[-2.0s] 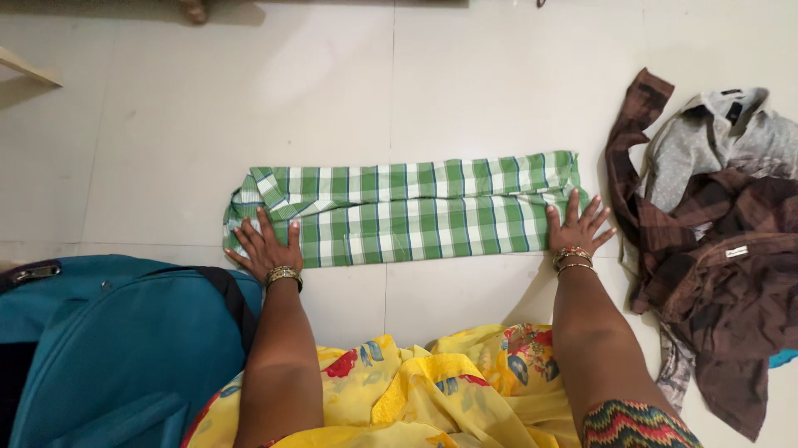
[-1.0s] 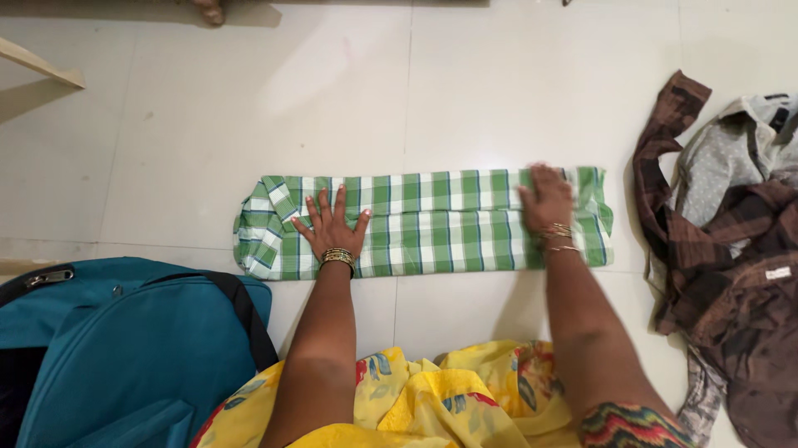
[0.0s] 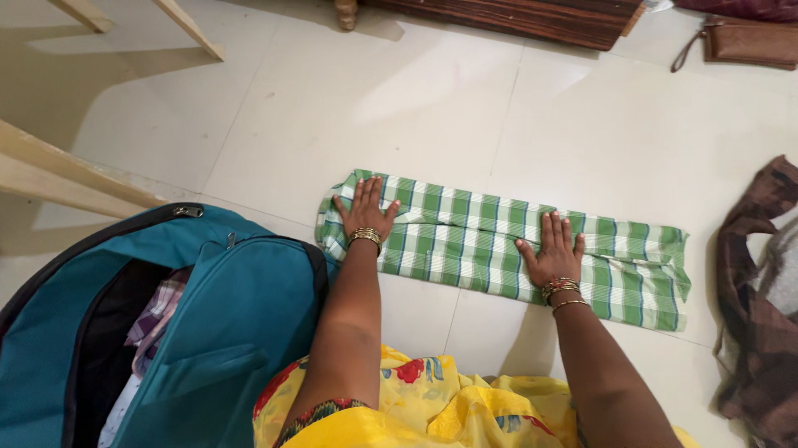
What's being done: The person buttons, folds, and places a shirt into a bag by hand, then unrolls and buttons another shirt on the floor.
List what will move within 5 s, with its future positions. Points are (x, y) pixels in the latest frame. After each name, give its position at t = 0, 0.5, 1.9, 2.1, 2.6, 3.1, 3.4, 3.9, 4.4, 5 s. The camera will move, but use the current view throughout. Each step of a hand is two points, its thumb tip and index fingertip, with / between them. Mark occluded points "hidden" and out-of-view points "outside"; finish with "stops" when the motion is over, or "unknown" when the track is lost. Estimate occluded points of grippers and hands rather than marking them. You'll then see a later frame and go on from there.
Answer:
left hand: (399, 201)/(380, 175) (503, 228)/(492, 202) (455, 221)/(436, 191) (454, 223)/(435, 193) (456, 223)/(434, 193) (456, 224)/(434, 194) (458, 223)/(438, 191) (481, 230)/(462, 194) (499, 258)/(492, 222) (400, 219)/(379, 191)
right hand: (519, 241)/(548, 214) (520, 240)/(549, 213) (519, 224)/(526, 205) (613, 233)/(616, 219) (591, 220)/(604, 215) (563, 244)/(594, 217) (605, 251)/(641, 229) (611, 244)/(650, 223) stops

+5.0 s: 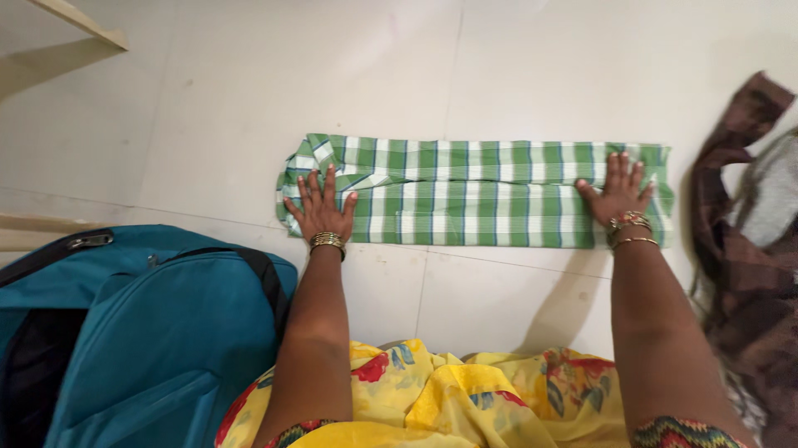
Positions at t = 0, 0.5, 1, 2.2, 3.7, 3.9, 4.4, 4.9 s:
green and white checked shirt: (471, 193) (471, 193) (471, 193) (465, 203) (409, 197) (408, 197) stops
right hand: (579, 178)/(616, 150) (434, 202)/(455, 168) (572, 189)/(612, 163) (614, 193)/(651, 191) (490, 209)/(508, 164) (472, 211)/(497, 163) (461, 188)/(476, 161) (426, 217)/(450, 177)

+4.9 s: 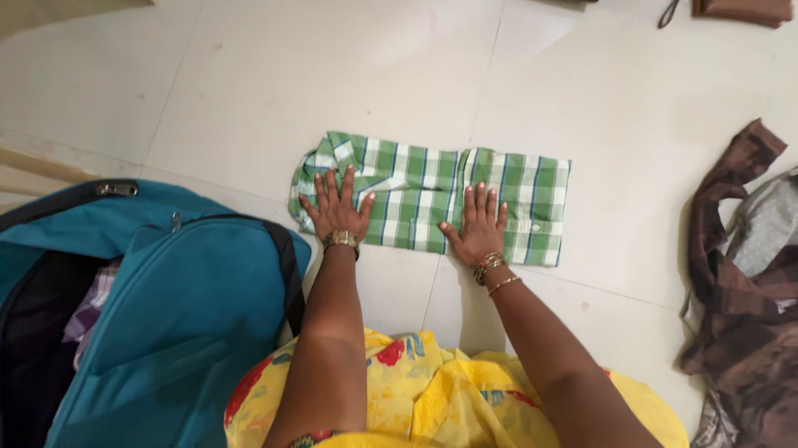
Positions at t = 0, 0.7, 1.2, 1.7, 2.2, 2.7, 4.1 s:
green and white checked shirt: (433, 199) (484, 185) (493, 192) (527, 199) (510, 200) (497, 231) (487, 233)
left hand: (372, 193)/(349, 165) (396, 190)/(366, 211) (355, 225)/(337, 231) (371, 226)/(354, 226) (400, 244)/(383, 239) (461, 273)/(441, 255) (431, 270)/(421, 274)
right hand: (442, 222)/(471, 187) (431, 255)/(438, 208) (440, 295)/(437, 278) (607, 149)/(620, 139) (489, 280)/(486, 246) (535, 274)/(550, 269) (450, 183)/(452, 182)

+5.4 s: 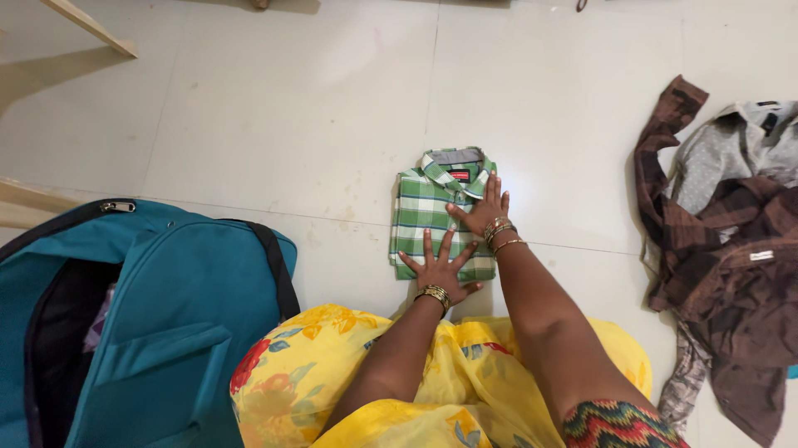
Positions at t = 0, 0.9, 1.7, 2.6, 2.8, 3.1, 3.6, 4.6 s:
green and white checked shirt: (443, 218) (450, 219) (444, 214) (446, 199) (445, 202) (447, 203) (446, 192) (455, 206)
left hand: (481, 290)/(473, 246) (419, 173)/(405, 178) (447, 217)/(422, 189) (445, 213)/(406, 159) (434, 232)/(409, 163) (431, 239)/(411, 162) (443, 216)/(429, 190) (405, 189)/(383, 189)
right hand: (449, 209)/(481, 195) (451, 224)/(483, 203) (448, 225)/(480, 202) (447, 224)/(480, 167) (463, 244)/(480, 169) (465, 247)/(482, 170) (457, 207)/(499, 180) (430, 250)/(470, 208)

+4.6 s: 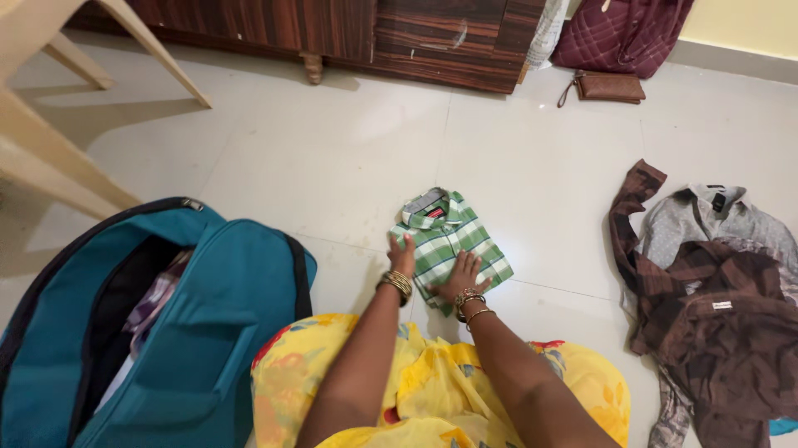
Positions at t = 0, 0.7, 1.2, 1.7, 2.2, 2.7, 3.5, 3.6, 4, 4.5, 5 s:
green and white checked shirt: (450, 246) (427, 263) (428, 267) (426, 268) (423, 267) stops
left hand: (409, 228)/(390, 230) (393, 257)/(389, 252) (395, 266)/(395, 261) (398, 262)/(397, 261) (400, 263)/(398, 265) (404, 257)/(398, 258) (400, 254)/(395, 261) (400, 254)/(395, 261) (400, 255)/(395, 257) (409, 249)/(401, 237) (429, 276)/(408, 234)
right hand: (428, 283)/(463, 250) (426, 280)/(412, 261) (413, 283)/(404, 262) (412, 282)/(405, 270) (407, 288)/(400, 272) (406, 290)/(401, 270) (406, 289)/(400, 265) (406, 289)/(399, 265) (406, 290)/(400, 265) (431, 275)/(443, 242) (448, 257)/(457, 255)

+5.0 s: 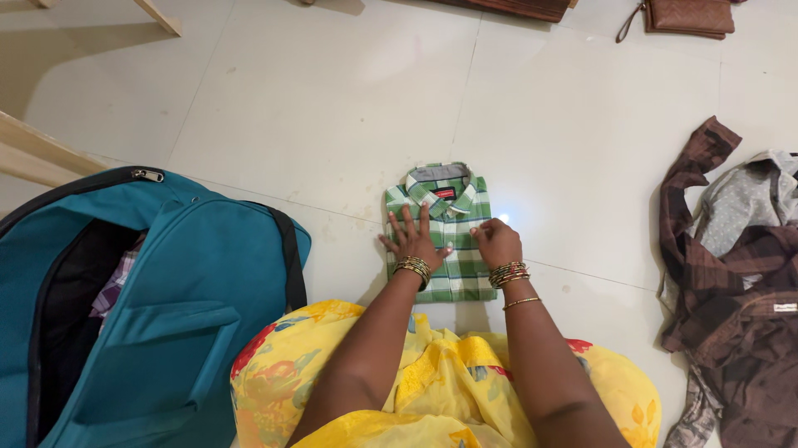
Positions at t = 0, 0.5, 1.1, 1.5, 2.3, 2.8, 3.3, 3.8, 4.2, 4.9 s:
green and white checked shirt: (440, 236) (441, 233) (443, 241) (447, 238) (467, 267) (279, 173) (119, 354) (111, 370) (153, 334) (153, 327)
teal duffel bag: (140, 311) (140, 311) (140, 311) (140, 311) (140, 311) (164, 329) (155, 333) (142, 332) stops
left hand: (448, 253)/(426, 204) (414, 214)/(390, 204) (415, 235)/(391, 229) (426, 236)/(409, 221) (232, 277)/(178, 265) (233, 382)/(234, 383) (244, 394)/(238, 383) (241, 413)/(232, 406) (174, 363)/(133, 334) (237, 315)/(178, 266)
right hand: (471, 233)/(481, 230) (494, 224)/(507, 222) (469, 247)/(480, 239) (473, 237)/(487, 221) (471, 266)/(483, 251) (350, 213)/(339, 180) (140, 337)/(94, 351) (189, 371)/(136, 384) (234, 365)/(221, 357) outside

